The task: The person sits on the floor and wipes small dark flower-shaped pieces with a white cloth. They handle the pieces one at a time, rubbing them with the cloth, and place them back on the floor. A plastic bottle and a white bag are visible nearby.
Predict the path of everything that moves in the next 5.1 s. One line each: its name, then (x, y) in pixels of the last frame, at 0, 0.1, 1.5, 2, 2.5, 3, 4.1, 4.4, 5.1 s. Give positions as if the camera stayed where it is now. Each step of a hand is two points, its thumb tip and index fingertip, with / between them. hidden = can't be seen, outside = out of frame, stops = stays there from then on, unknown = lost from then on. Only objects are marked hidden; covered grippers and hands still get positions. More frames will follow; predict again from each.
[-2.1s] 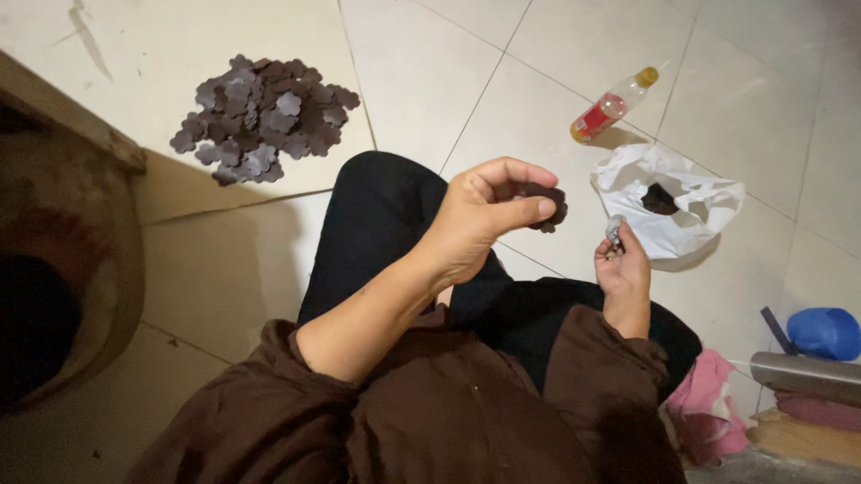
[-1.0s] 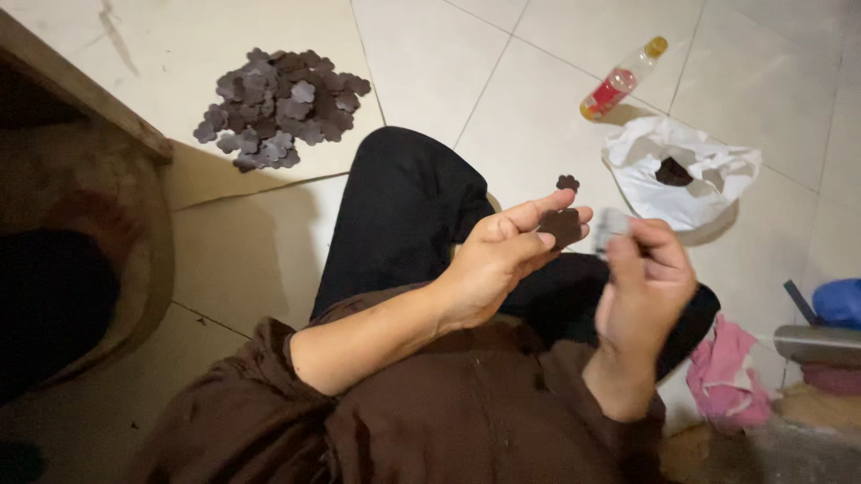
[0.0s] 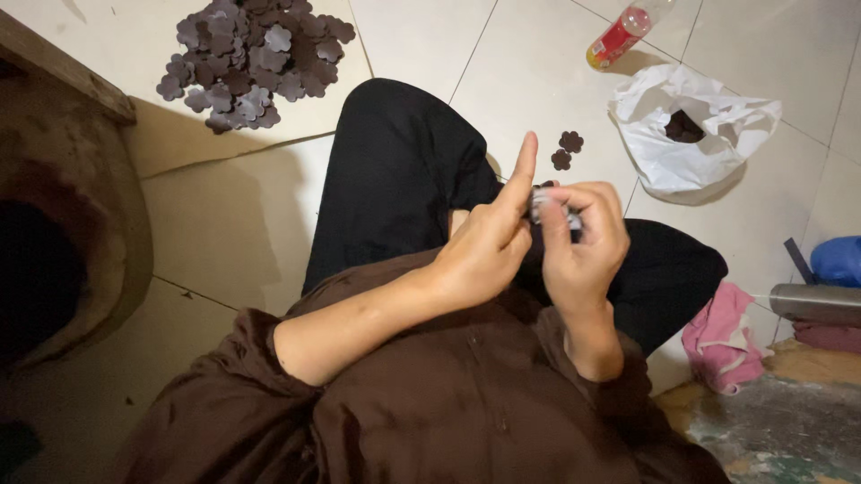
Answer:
small white cloth: (549, 207) (555, 204) (554, 227) (567, 221) (570, 241) (586, 209) (557, 203) (554, 217) (569, 209)
larger dark flower-shaped piece: (543, 196) (543, 194) (546, 211) (546, 215) (545, 219) (545, 222) (540, 218) (540, 214) (545, 220)
left hand: (513, 232)/(516, 145) (525, 223)/(520, 121) (530, 238)/(533, 141) (531, 242)/(550, 149) (532, 241)/(561, 156) (527, 235)/(521, 144) (514, 237)/(536, 144) (510, 239)/(522, 139) (519, 242)/(543, 151)
right hand: (544, 199)/(551, 195) (548, 198)/(554, 196) (548, 222)/(556, 217) (556, 218)/(563, 224) (556, 222)/(561, 229) (585, 201)/(591, 205) (563, 199)/(571, 199) (554, 212)/(563, 211) (565, 204)/(573, 204)

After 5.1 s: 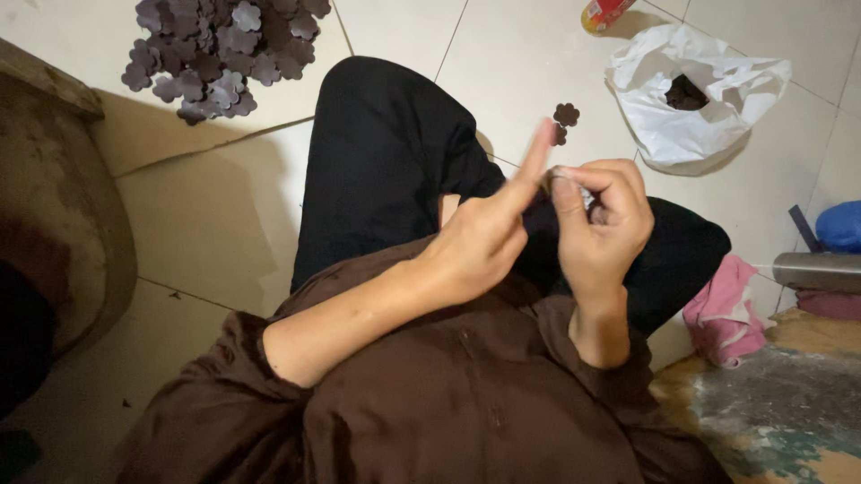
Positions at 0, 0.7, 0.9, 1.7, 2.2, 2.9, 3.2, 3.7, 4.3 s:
small white cloth: (565, 186) (553, 185) (536, 195) (569, 181) (555, 177) (606, 147) (596, 147) (577, 140) (548, 144)
larger dark flower-shaped piece: (541, 199) (538, 177) (536, 173) (538, 181) (532, 180) (239, 53) (180, 64) hidden hidden
left hand: (514, 223)/(536, 125) (515, 191)/(524, 131) (505, 177)/(529, 133) (527, 191)/(554, 139) (529, 192)/(551, 145) (238, 33)/(231, 2) (199, 52)/(160, 35) (500, 89)/(516, 64) (526, 219)/(556, 213)
right hand: (561, 181)/(569, 181) (540, 182)/(551, 180) (528, 189)/(539, 190) (568, 186)/(578, 178) (551, 171)/(563, 168) (587, 137)/(598, 136) (578, 135)/(590, 135) (564, 133)/(574, 130) (543, 146)/(546, 139)

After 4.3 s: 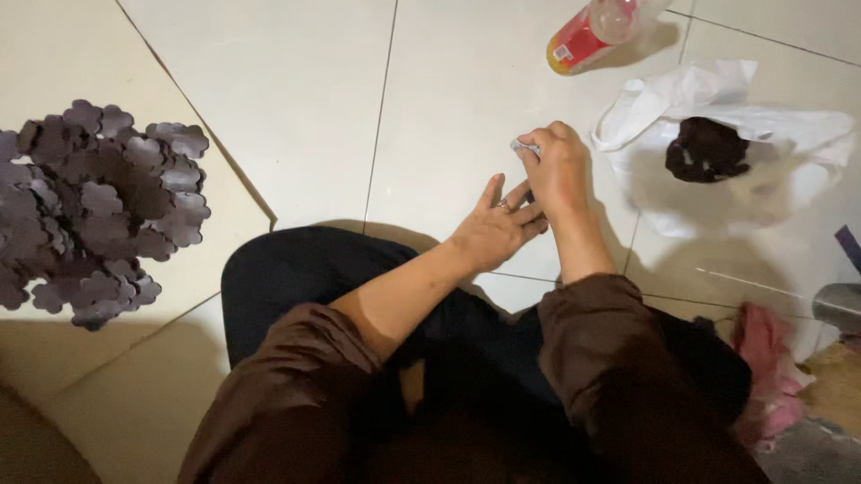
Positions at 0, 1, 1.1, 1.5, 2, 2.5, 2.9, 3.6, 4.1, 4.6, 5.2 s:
small white cloth: (526, 147) (531, 160) (533, 160) (539, 162) (517, 155) (510, 181) (513, 174) (516, 163) (552, 154) (548, 148) (544, 153)
small dark flower-shaped piece: hidden hidden hidden hidden (487, 159) (491, 166) (491, 168) (492, 167) (507, 183) hidden hidden
left hand: (515, 235)/(547, 221) (526, 237)/(531, 232) (523, 235)/(529, 229) (518, 235)/(530, 204) (474, 172)/(478, 148) (485, 171)/(487, 159) (481, 175)/(477, 145) (485, 174)/(481, 141) (495, 184)/(493, 167) (531, 231)/(538, 224) (534, 232)/(538, 227)
right hand: (521, 149)/(523, 141) (527, 164)/(533, 154) (528, 165)/(535, 154) (532, 166)/(541, 157) (515, 161)/(522, 149) (504, 187)/(507, 182) (509, 175)/(510, 171) (511, 165)/(518, 164) (549, 154)/(559, 154) (551, 151)/(559, 144) (538, 158)/(545, 152)

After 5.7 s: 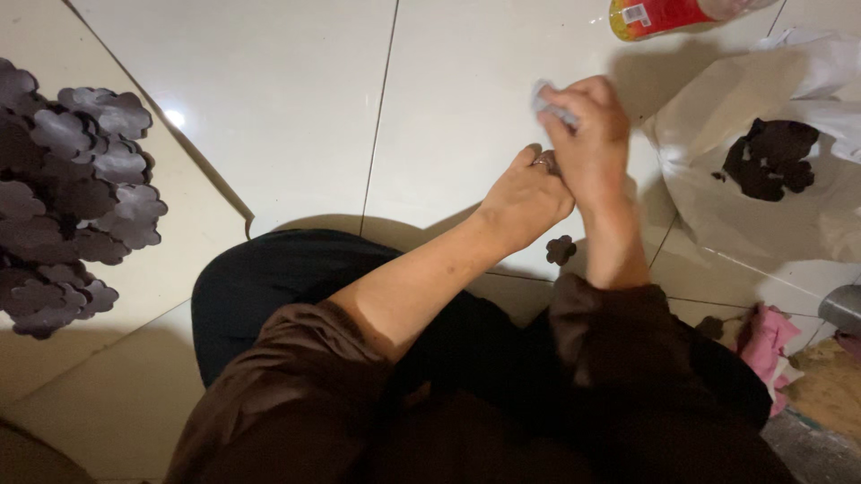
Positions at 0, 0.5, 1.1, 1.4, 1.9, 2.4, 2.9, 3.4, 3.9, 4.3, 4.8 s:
small white cloth: (549, 104) (582, 109) (587, 112) (671, 128) (597, 131) (606, 107) (544, 119) (548, 119) (541, 133) (541, 155) (556, 126)
small dark flower-shaped piece: (561, 250) (561, 250) (561, 250) (558, 225) (554, 183) (550, 141) (527, 132) stops
left hand: (536, 205)/(542, 205) (541, 208)/(552, 183) (527, 228)/(528, 232) (564, 255)/(602, 247) (558, 240)/(558, 237) (541, 141)/(563, 125) (515, 127)/(518, 114) (519, 123)/(518, 116) (519, 128)/(522, 113) (523, 120)/(519, 115) (525, 121)/(521, 113)
right hand: (545, 114)/(549, 93) (576, 117)/(590, 107) (582, 121)/(594, 109) (666, 135)/(684, 115) (600, 145)/(612, 127) (602, 121)/(613, 103) (537, 120)/(546, 115) (546, 113)/(560, 117) (534, 141)/(546, 147) (543, 155)/(559, 161) (552, 117)/(569, 122)

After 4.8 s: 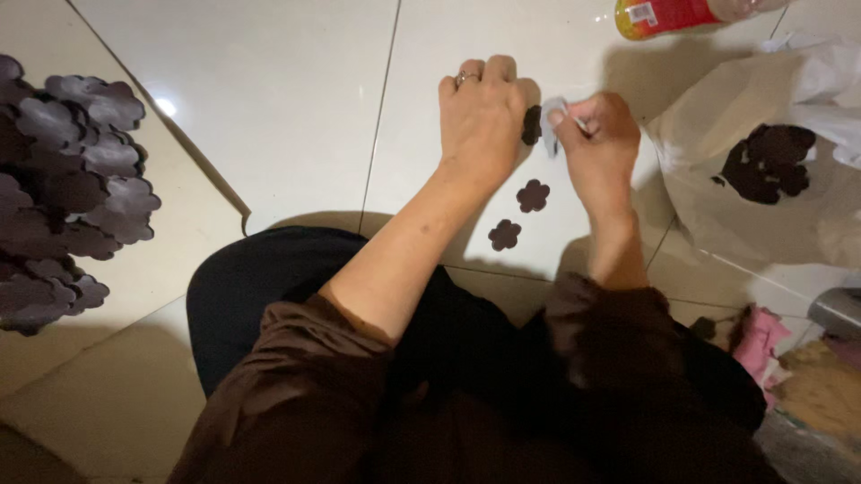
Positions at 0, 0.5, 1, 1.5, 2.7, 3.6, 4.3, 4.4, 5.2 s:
small white cloth: (556, 124) (547, 132) (545, 128) (583, 111) (567, 92) (546, 118) (550, 124) (554, 114) (553, 125)
small dark flower-shaped piece: (533, 125) (531, 125) (530, 126) (543, 159) (542, 175) stops
small dark flower-shaped piece: (533, 196) (533, 196) (533, 196) (533, 196) (529, 135) (529, 122) stops
left hand: (526, 117)/(521, 110) (522, 122)/(517, 112) (518, 126)/(517, 101) (525, 136)/(533, 124) (523, 132)/(524, 125) (531, 122)/(525, 107) stops
right hand: (552, 114)/(569, 119) (547, 131)/(567, 128) (538, 138)/(551, 132) (592, 106)/(604, 98) (559, 108)/(566, 90) (541, 121)/(555, 127) (555, 124)/(560, 129) (550, 117)/(567, 121) (545, 125)/(552, 125)

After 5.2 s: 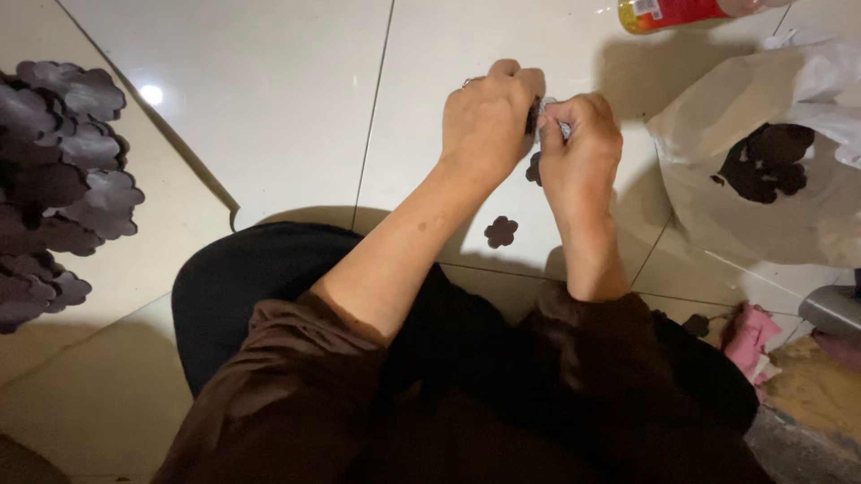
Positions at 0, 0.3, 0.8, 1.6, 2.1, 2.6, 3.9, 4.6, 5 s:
small white cloth: (552, 118) (550, 130) (543, 128) (545, 137) (552, 111) (557, 102) (547, 113) (545, 126) (556, 101)
small dark flower-shaped piece: (533, 117) (532, 120) (535, 99) (543, 92) (541, 96) (539, 100) (531, 103) (531, 105) (537, 100)
left hand: (526, 119)/(525, 103) (524, 118)/(528, 102) (520, 109)/(528, 90) (531, 98)/(543, 74) (526, 100)/(536, 81) (530, 101)/(538, 77) (524, 95)/(539, 68) (522, 98)/(532, 83) (529, 97)/(538, 79)
right hand: (544, 119)/(551, 119) (540, 122)/(546, 124) (531, 125)/(540, 126) (541, 137)/(549, 133) (541, 115)/(548, 112) (545, 104)/(558, 104) (541, 119)/(544, 114) (538, 132)/(542, 125) (547, 99)/(554, 84)

